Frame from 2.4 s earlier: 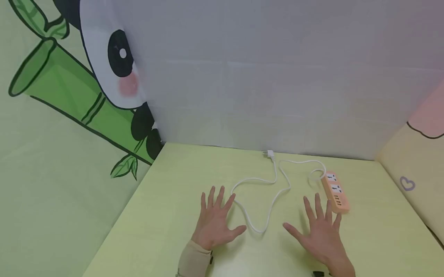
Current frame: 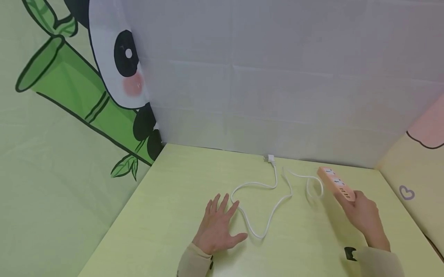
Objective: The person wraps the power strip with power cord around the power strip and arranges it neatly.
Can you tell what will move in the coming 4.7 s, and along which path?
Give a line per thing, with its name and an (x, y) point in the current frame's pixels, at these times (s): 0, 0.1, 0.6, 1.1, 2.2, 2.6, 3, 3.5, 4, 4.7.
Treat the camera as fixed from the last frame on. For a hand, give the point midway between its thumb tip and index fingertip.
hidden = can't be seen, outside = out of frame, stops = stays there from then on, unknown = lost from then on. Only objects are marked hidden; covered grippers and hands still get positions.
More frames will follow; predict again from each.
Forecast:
orange power strip with white cord: (337, 184) (337, 180) (330, 172) (321, 168) (308, 174) (307, 176) (311, 173) (309, 173) (300, 177) (293, 186)
right hand: (337, 193) (338, 189) (333, 182) (325, 180) (313, 187) (312, 189) (314, 186) (310, 185) (303, 190) (298, 197)

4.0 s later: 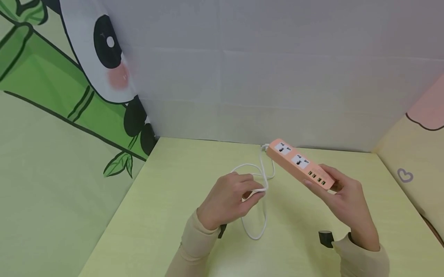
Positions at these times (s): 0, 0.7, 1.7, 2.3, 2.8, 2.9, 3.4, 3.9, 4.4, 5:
orange power strip with white cord: (300, 164) (293, 173) (290, 186) (289, 189) (290, 191) (291, 192) (292, 192) (291, 188) (289, 185) (315, 168)
left hand: (257, 193) (263, 191) (262, 165) (259, 158) (259, 157) (260, 158) (261, 168) (261, 181) (252, 187) (257, 199)
right hand: (303, 177) (298, 184) (297, 192) (296, 196) (299, 196) (300, 196) (302, 195) (301, 192) (299, 188) (322, 175)

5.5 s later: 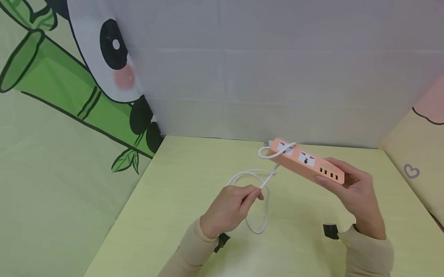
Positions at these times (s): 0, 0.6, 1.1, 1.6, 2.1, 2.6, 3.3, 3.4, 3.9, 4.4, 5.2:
orange power strip with white cord: (306, 162) (304, 160) (303, 162) (300, 164) (297, 166) (295, 170) (292, 179) (291, 180) (289, 183) (291, 186) (295, 184)
left hand: (255, 196) (248, 199) (243, 200) (242, 193) (247, 177) (258, 158) (260, 144) (261, 144) (257, 142) (259, 149) (258, 166)
right hand: (314, 170) (310, 169) (309, 171) (306, 172) (303, 174) (302, 176) (298, 183) (297, 184) (297, 187) (299, 188) (303, 185)

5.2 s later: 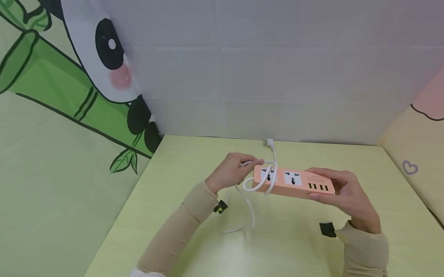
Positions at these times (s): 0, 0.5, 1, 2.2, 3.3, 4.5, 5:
orange power strip with white cord: (293, 182) (290, 181) (288, 179) (288, 174) (291, 166) (308, 159) (302, 160)
left hand: (256, 165) (246, 184) (244, 191) (255, 188) (255, 203) (259, 208) (253, 201)
right hand: (302, 183) (299, 182) (296, 180) (297, 175) (300, 170) (314, 166) (309, 166)

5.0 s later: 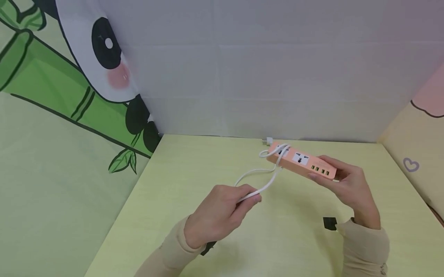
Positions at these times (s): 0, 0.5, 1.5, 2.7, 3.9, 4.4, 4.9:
orange power strip with white cord: (301, 161) (298, 164) (282, 185) (285, 192) (289, 191) (291, 189) (292, 177)
left hand: (250, 203) (248, 187) (247, 157) (254, 151) (252, 169) (252, 174) (258, 187)
right hand: (308, 167) (305, 170) (289, 186) (293, 191) (299, 189) (301, 187) (299, 177)

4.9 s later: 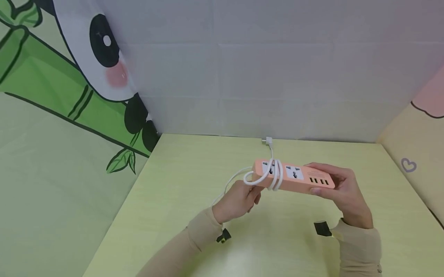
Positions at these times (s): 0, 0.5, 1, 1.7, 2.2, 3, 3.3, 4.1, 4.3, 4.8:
orange power strip with white cord: (293, 176) (293, 172) (294, 168) (288, 166) (289, 164) (286, 166) (285, 166) (285, 170) (285, 170) (284, 174)
left hand: (260, 186) (264, 195) (266, 195) (259, 196) (255, 197) (248, 198) (247, 193) (249, 183) (248, 181) (247, 166)
right hand: (301, 177) (300, 173) (301, 169) (296, 170) (297, 169) (294, 170) (292, 170) (292, 172) (291, 173) (290, 176)

